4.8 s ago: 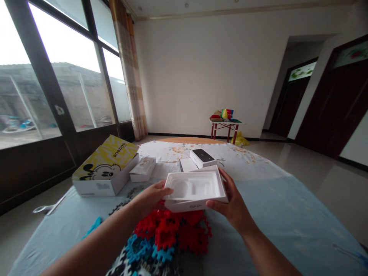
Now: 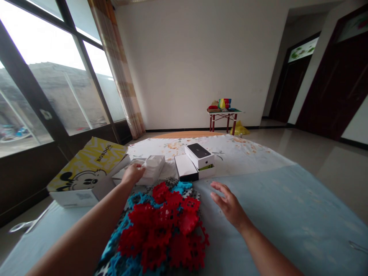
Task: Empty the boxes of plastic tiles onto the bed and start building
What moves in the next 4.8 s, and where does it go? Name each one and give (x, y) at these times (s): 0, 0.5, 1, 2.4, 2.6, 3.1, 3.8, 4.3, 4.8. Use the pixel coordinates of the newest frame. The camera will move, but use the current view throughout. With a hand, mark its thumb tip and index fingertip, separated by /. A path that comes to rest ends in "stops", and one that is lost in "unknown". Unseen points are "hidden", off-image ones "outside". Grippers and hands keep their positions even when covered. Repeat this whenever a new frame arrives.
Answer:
black box: (187, 171) (187, 171) (187, 171) (180, 166) (181, 164) (197, 200) (222, 232) (221, 237) (216, 238)
flat white cardboard cover: (185, 165) (185, 165) (185, 165) (179, 160) (179, 156) (187, 188) (215, 224) (214, 229) (208, 239)
left hand: (145, 166)/(142, 167) (153, 177)/(147, 170) (152, 176)/(147, 174) (182, 166)/(172, 163) (181, 161)/(170, 157) (185, 207)/(172, 180) outside/(204, 213) outside/(203, 216) outside/(205, 218)
right hand: (213, 193)/(211, 185) (213, 194)/(211, 185) (214, 194)/(212, 185) (213, 193)/(211, 184) (212, 194)/(211, 186) (207, 197)/(196, 188) (234, 207)/(208, 206) (233, 210)/(208, 208) (225, 216)/(205, 212)

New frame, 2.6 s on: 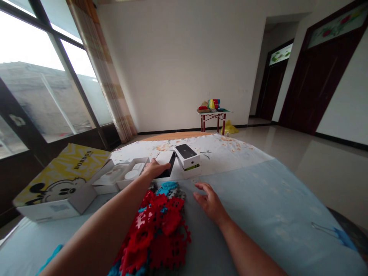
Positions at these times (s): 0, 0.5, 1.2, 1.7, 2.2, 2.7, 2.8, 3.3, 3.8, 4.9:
black box: (166, 166) (173, 201) (193, 230) (193, 234) (190, 236) (200, 228) (200, 228) (195, 221) (166, 219) (163, 200)
flat white cardboard cover: (163, 159) (163, 190) (187, 222) (186, 228) (180, 238) (181, 225) (180, 221) (129, 209) (78, 206) (93, 207)
bunch of white lattice tiles: hidden hidden hidden hidden hidden hidden (194, 257) (188, 231) (150, 234) outside
left hand: (167, 163)/(156, 160) (161, 210)/(152, 183) (188, 274)/(181, 213) (179, 275)/(180, 216) outside/(182, 218) (174, 268)/(186, 215) (173, 261)/(183, 213) (122, 220)/(137, 208) (82, 221)/(92, 208) (94, 224)/(105, 209)
right hand: (195, 194)/(195, 186) (186, 197)/(178, 190) (209, 205)/(187, 205) (209, 207)/(187, 208) (201, 214)/(184, 212) (207, 206)/(190, 205) (208, 206)/(190, 204) (208, 206)/(194, 202) (176, 199)/(166, 202) (164, 195)/(169, 177)

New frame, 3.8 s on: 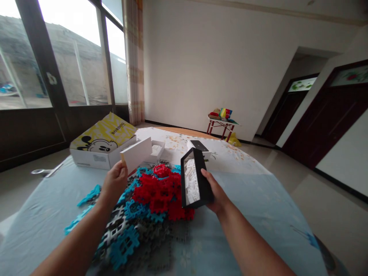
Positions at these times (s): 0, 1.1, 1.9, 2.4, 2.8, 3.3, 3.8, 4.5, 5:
black box: (195, 179) (195, 168) (206, 178) (207, 183) (210, 181) (214, 177) (208, 171) (163, 147) (153, 148)
flat white cardboard cover: (137, 155) (142, 160) (171, 155) (200, 177) (203, 174) (208, 168) (202, 162) (159, 138) (150, 140)
bunch of white lattice tiles: (191, 181) (166, 193) stops
left hand: (129, 168)/(133, 162) (133, 174)/(138, 168) (156, 179)/(160, 167) (180, 199)/(196, 180) (194, 186)/(189, 162) (207, 178)/(207, 175) (193, 168)/(194, 168) (152, 146)/(150, 145) (143, 141)/(142, 143)
right hand: (200, 171)/(190, 173) (192, 166)/(193, 157) (217, 173)/(204, 171) (217, 174)/(201, 172) (220, 173)/(207, 168) (228, 172)/(214, 166) (223, 169)/(210, 164) (223, 171)/(214, 169) (222, 172)/(214, 171)

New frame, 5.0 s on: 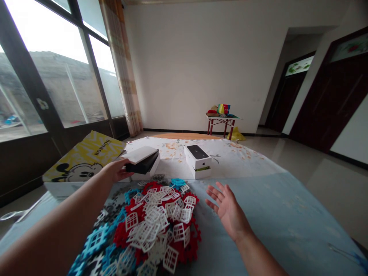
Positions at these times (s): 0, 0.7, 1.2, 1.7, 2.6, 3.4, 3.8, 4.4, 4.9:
bunch of white lattice tiles: (158, 219) (158, 219) (158, 219) (158, 219) (158, 219) (158, 219) (158, 219) (169, 218) (146, 266)
white iPhone box lid with black phone picture: (198, 154) (198, 154) (198, 152) (195, 153) (217, 207) (231, 180) (228, 188) (231, 206) (231, 206)
white iPhone box base: (198, 169) (198, 169) (215, 162) (209, 164) outside (162, 272) (88, 249) (70, 248) (116, 217)
bunch of lime green tiles: hidden hidden hidden hidden (191, 241) (169, 213) (109, 217) (100, 219) (144, 205)
bunch of red tiles: (161, 224) (161, 224) (161, 224) (161, 224) (161, 224) (161, 224) (161, 224) (165, 216) (164, 216)
left hand: (130, 158)/(131, 160) (195, 156)/(186, 151) (212, 168)/(195, 153) (207, 167)/(186, 156) (207, 274)/(182, 199) (146, 274)/(121, 205) (82, 266)/(54, 213) (65, 269)/(48, 218) (98, 255)/(133, 226)
right hand: (227, 186)/(217, 182) (228, 188)/(223, 185) (228, 188)/(222, 185) (227, 188)/(222, 185) (253, 186)/(235, 174) (260, 183)/(251, 178) (247, 186)/(254, 183) outside/(123, 237) (159, 242)/(157, 225)

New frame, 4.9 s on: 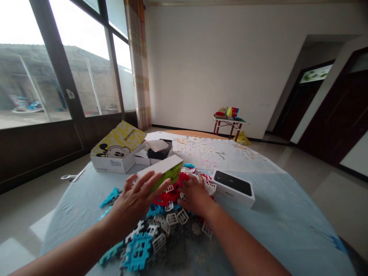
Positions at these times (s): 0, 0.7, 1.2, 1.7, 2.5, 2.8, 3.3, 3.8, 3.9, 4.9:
bunch of white lattice tiles: (177, 205) (213, 208) stops
white iPhone box lid with black phone picture: (233, 187) (233, 187) (231, 184) (232, 187) (232, 186) (232, 186) (225, 160) (171, 138) (159, 133) (155, 132)
white iPhone box base: (160, 174) (154, 156) (159, 155) (159, 148) (158, 139) (161, 142) stops
bunch of lime green tiles: (167, 179) (173, 200) stops
bunch of red tiles: (178, 192) (166, 183) stops
left hand: (144, 199)/(169, 182) (148, 178)/(162, 160) (159, 171)/(136, 149) unknown
right hand: (179, 202)/(177, 193) (202, 200)/(197, 188) (233, 190)/(235, 174) (240, 195)/(244, 179) (240, 196)/(243, 181) (241, 196)/(243, 180) (232, 168)/(240, 161) unknown

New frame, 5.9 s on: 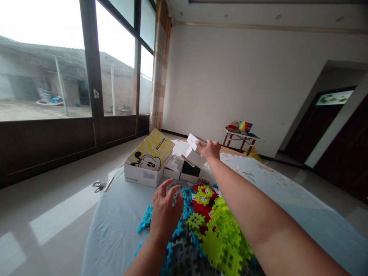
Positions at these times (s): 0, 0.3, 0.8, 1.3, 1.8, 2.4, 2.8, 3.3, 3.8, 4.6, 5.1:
bunch of lime green tiles: (221, 234) (221, 234) (221, 234) (221, 234) (221, 234) (221, 234) (232, 219) (265, 231) (255, 245) (254, 254) (260, 261)
bunch of red tiles: (203, 204) (203, 204) (203, 204) (203, 204) (203, 204) (203, 204) (203, 204) (249, 216) (247, 215) (260, 232) (262, 229)
bunch of blue and grey tiles: (179, 238) (179, 238) (179, 238) (179, 238) (179, 238) (181, 258) (194, 259) (203, 250) (214, 261) (197, 251) (194, 251)
left hand: (178, 195)/(181, 188) (178, 195)/(180, 188) (178, 195)/(180, 189) (179, 194)/(180, 188) (178, 195)/(175, 188) (196, 226)/(181, 207) (228, 217)/(213, 202) (273, 224)/(262, 208) (224, 223)/(218, 198) (198, 201)/(190, 194) (195, 205)/(185, 196)
right hand: (197, 142)/(206, 142) (190, 148)/(200, 146) (187, 153)/(193, 146) (201, 146)/(205, 136) (274, 207)/(270, 200) (290, 233)/(281, 223) (288, 236)/(278, 222) (288, 231)/(281, 217) (286, 235)/(281, 217) (251, 215)/(247, 190) (260, 237)/(245, 204)

